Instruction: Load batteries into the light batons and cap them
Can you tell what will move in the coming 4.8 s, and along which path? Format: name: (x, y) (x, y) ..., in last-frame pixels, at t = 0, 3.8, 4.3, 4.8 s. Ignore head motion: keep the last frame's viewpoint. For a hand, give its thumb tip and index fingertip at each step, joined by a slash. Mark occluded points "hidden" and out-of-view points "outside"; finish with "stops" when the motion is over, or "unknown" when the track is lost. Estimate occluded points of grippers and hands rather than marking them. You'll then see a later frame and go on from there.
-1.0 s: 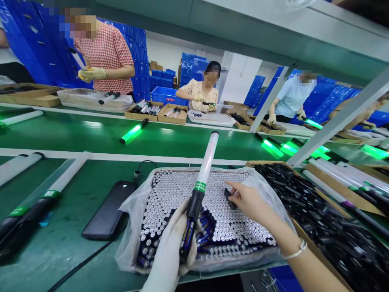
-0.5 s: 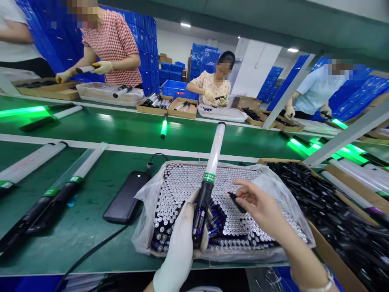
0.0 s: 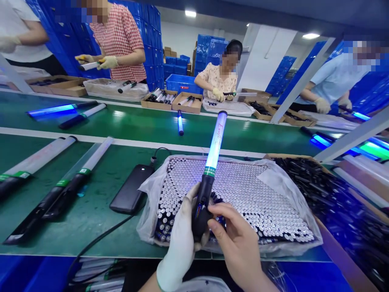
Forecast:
light baton with black handle: (210, 172) (272, 126) stops
right hand: (211, 219)/(206, 212) (337, 180)/(322, 175) (320, 165)/(322, 166) (352, 172)/(338, 169)

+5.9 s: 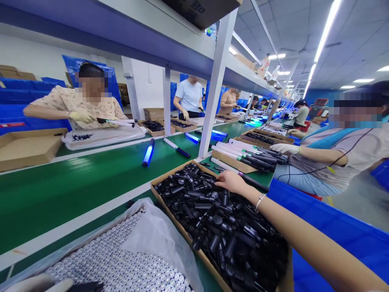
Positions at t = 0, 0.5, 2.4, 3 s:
black battery cover: (133, 246) (79, 273) stops
black battery cover: hidden hidden (231, 186) (252, 194)
right hand: (215, 182)/(217, 181) (208, 213)/(195, 211) (228, 191)/(227, 188) (265, 189)/(261, 195)

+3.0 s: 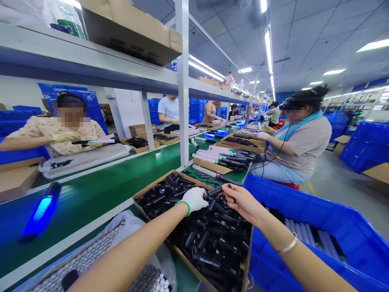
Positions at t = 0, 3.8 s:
left hand: (209, 202)/(205, 199) (170, 261)/(174, 245)

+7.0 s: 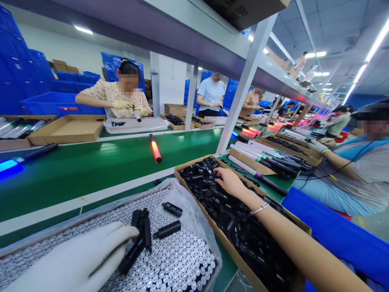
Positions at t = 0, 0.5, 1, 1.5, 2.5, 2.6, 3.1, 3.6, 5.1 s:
right hand: (216, 180)/(211, 174) (214, 182)/(212, 180) (213, 176)/(209, 181) (206, 181)/(208, 181) (167, 216)/(164, 201) (166, 220)/(160, 207) (213, 207)/(205, 195) (218, 173)/(215, 171) (202, 178)/(197, 176)

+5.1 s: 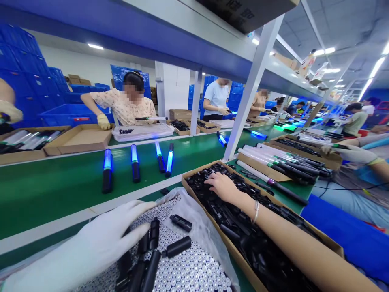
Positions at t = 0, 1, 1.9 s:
left hand: (148, 223)/(154, 204) (150, 257)/(156, 264) outside
right hand: (211, 186)/(205, 184) (217, 198)/(213, 196) (217, 197)/(215, 196)

